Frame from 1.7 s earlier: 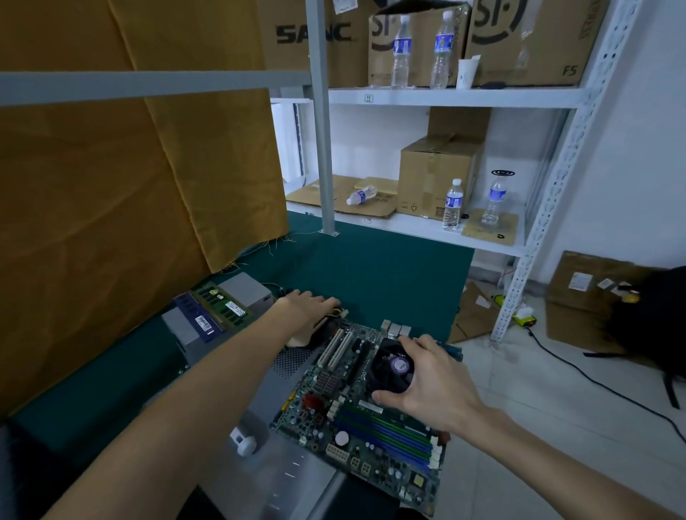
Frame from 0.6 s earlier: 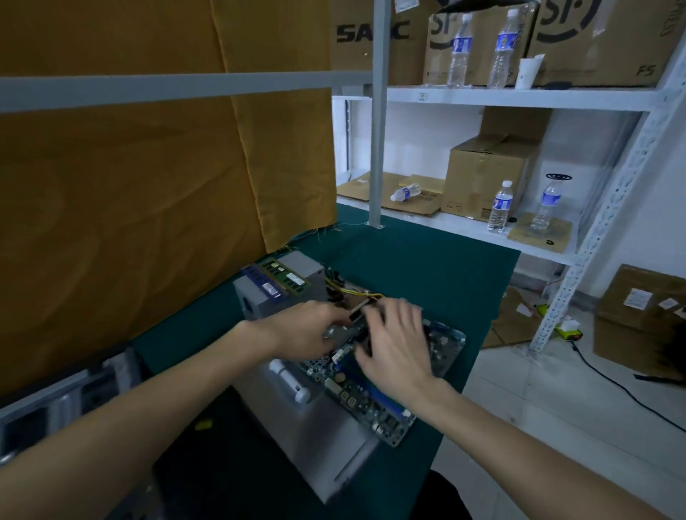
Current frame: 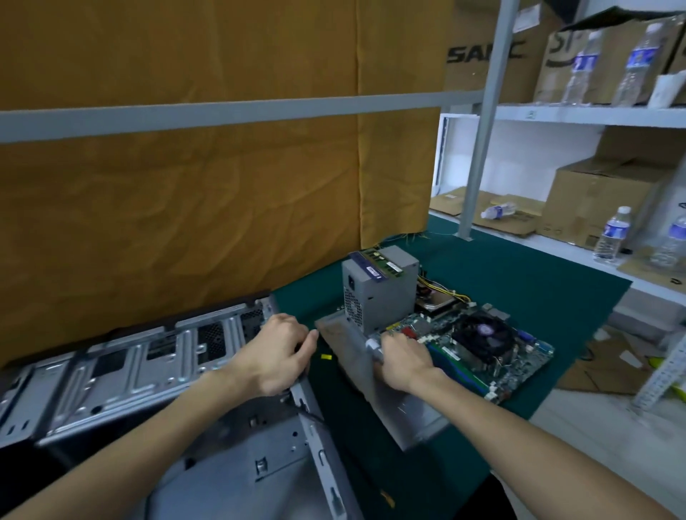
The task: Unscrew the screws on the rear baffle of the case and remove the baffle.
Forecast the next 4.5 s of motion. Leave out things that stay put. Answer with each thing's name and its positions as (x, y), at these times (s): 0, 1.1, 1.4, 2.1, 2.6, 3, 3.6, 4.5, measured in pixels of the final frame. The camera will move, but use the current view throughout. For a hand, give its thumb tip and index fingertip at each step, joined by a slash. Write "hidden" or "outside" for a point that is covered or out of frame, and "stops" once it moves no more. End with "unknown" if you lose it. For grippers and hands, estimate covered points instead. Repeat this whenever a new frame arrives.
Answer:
open metal computer case: (177, 440) (223, 435) (242, 429) (233, 418) stops
bundle of black case cables: (316, 420) (316, 420) (316, 420) (224, 368) (264, 400) (296, 369) (311, 358) (320, 351)
left hand: (317, 324)/(299, 368) (273, 346)/(278, 310) (229, 345)/(267, 311) (273, 343)/(293, 363) (291, 349)/(306, 363) (315, 354)/(325, 354) (315, 349)/(328, 363) (264, 363)/(261, 349)
right hand: (378, 356)/(385, 347) (314, 375)/(335, 318) (352, 356)/(342, 324) (286, 322)/(293, 327) (303, 306)/(323, 335) (328, 309)/(331, 329) stops

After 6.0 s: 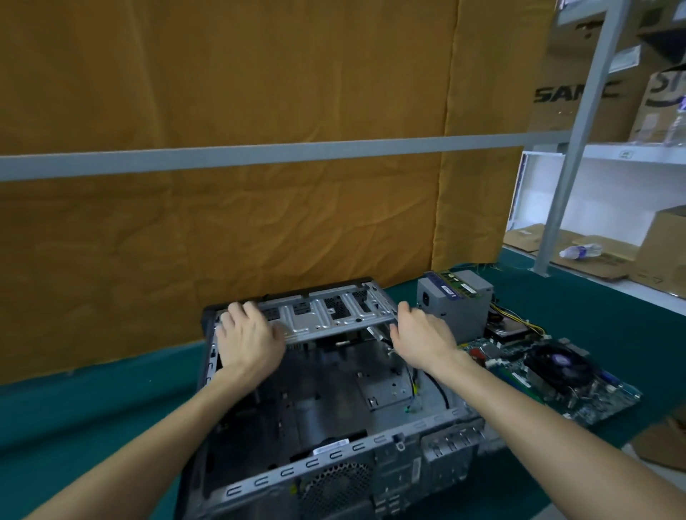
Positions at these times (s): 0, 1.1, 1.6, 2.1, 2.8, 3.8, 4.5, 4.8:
open metal computer case: (327, 402) (320, 392) (320, 392) (320, 392) (320, 392) (320, 392) (320, 392) (304, 391)
bundle of black case cables: (405, 365) (341, 342) (379, 345) (383, 344) stops
left hand: (273, 326)/(253, 319) (332, 333)/(328, 359) (361, 345)/(356, 345) (370, 344)/(368, 349) (388, 349)/(383, 365) (364, 424)/(347, 435) (393, 372)/(394, 394) (449, 417)/(445, 412)
right hand: (393, 318)/(402, 315) (335, 340)/(362, 349) (379, 369)/(381, 374) (384, 365)/(390, 371) (415, 379)/(399, 352) (413, 345)/(419, 332) (393, 317)/(412, 342) (472, 375)/(472, 386)

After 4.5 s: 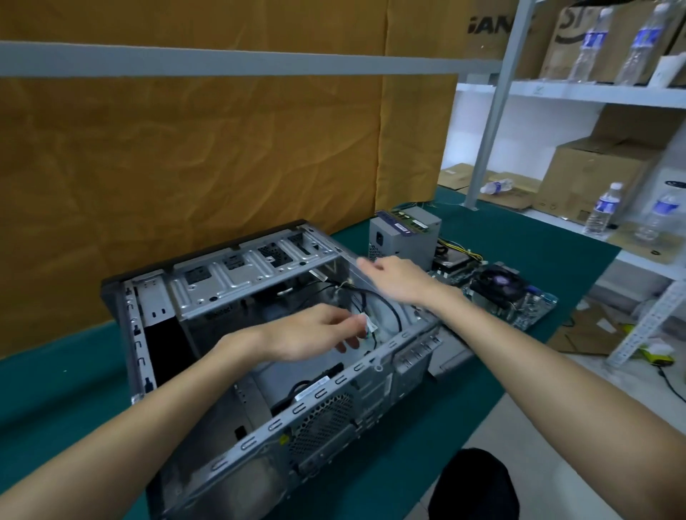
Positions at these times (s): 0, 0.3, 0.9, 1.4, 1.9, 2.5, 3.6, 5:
open metal computer case: (268, 354) (271, 350) (275, 338) (271, 356) (269, 368) (240, 372) (228, 351) (231, 345)
white and gray screwdriver: hidden hidden (403, 292) (441, 292) (431, 293) (403, 294) (356, 484) (351, 461)
left hand: (368, 314)/(368, 335) (427, 347)/(421, 343) (426, 326)/(403, 349) (399, 381)/(371, 340) (367, 393)/(357, 387) (347, 387)/(356, 359) (282, 429)/(280, 395) (287, 419)/(267, 389)
right hand: (356, 259)/(376, 283) (430, 306)/(431, 315) (401, 294)/(412, 308) (409, 308)/(448, 324) (410, 303)/(444, 323) (392, 296)/(419, 306) (340, 487)/(384, 507) (334, 463)/(370, 481)

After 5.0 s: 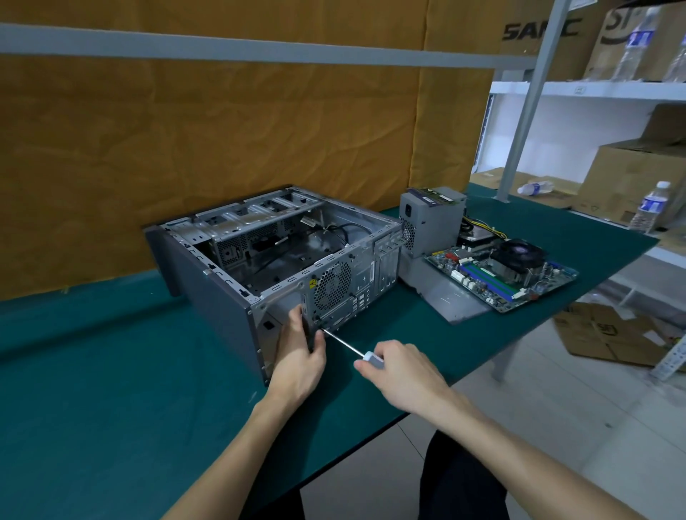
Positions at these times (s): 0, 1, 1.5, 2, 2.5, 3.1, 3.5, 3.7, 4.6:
left hand: (320, 330)/(306, 307) (319, 331)/(310, 321) (322, 332)/(312, 325) (318, 334)/(310, 320) (317, 330)/(308, 324) (317, 328)/(309, 327) stops
right hand: (356, 359)/(384, 373) (365, 363)/(381, 382) (365, 357)/(383, 355) (366, 361)/(386, 371) (377, 361)/(389, 370) (366, 364)/(384, 356) (379, 361)/(391, 355) (383, 361)/(391, 350) (371, 363)/(388, 348)

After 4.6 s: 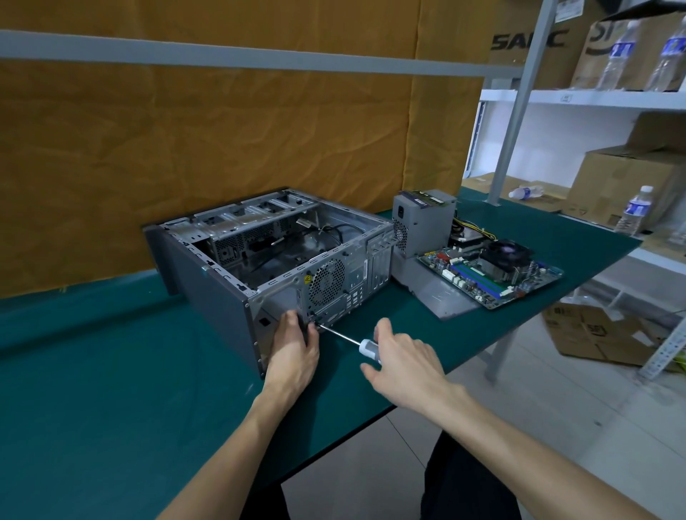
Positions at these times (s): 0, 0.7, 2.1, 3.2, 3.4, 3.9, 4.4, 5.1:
white and gray screwdriver: (367, 347) (367, 347) (394, 341) (398, 331) stops
small metal screw: (320, 326) (321, 326) hidden (315, 328) (316, 327) (319, 326) (416, 287) hidden
left hand: (311, 323)/(304, 327) (312, 324)/(304, 325) (311, 327)/(303, 320) (307, 335)/(308, 324) (307, 336)/(308, 326) (307, 339)/(308, 326) (318, 325)/(303, 327) (314, 328)/(303, 328)
right hand: (364, 355)/(379, 341) (367, 355)/(379, 337) (384, 324)/(402, 322) (314, 328)/(315, 329) (314, 324)/(315, 332) (321, 324)/(321, 324) (418, 284)/(415, 290) (380, 317)/(376, 315)

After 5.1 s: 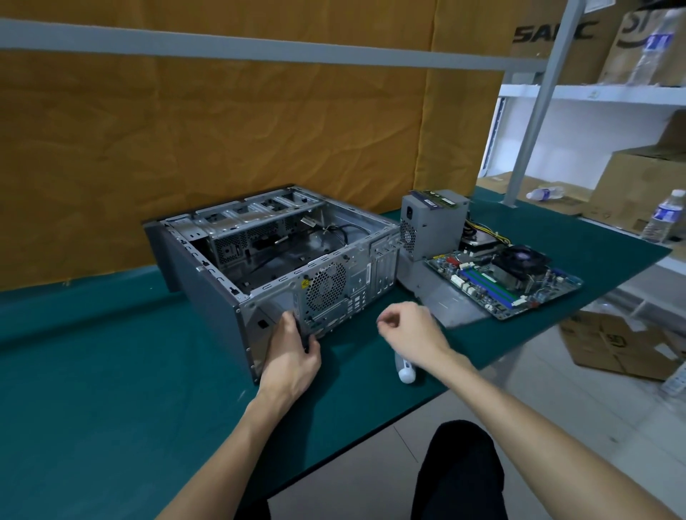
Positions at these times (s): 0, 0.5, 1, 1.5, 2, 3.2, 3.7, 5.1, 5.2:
white and gray screwdriver: (404, 365) (401, 376) (366, 355) (366, 355) (372, 365) (373, 357) stops
left hand: (313, 333)/(301, 333) (322, 328)/(313, 315) (333, 322)/(317, 309) (334, 323)/(319, 314) (329, 321)/(316, 319) (351, 323)/(354, 325) (345, 330)/(354, 324) (319, 330)/(303, 311) (318, 326)/(310, 315)
right hand: (382, 324)/(378, 322) (402, 349)/(403, 364) (367, 344)/(385, 365) (367, 345)/(382, 363) (360, 342)/(365, 363) (371, 362)/(378, 361) (367, 361)/(378, 361) (371, 363)/(385, 351) (370, 357)/(385, 353)

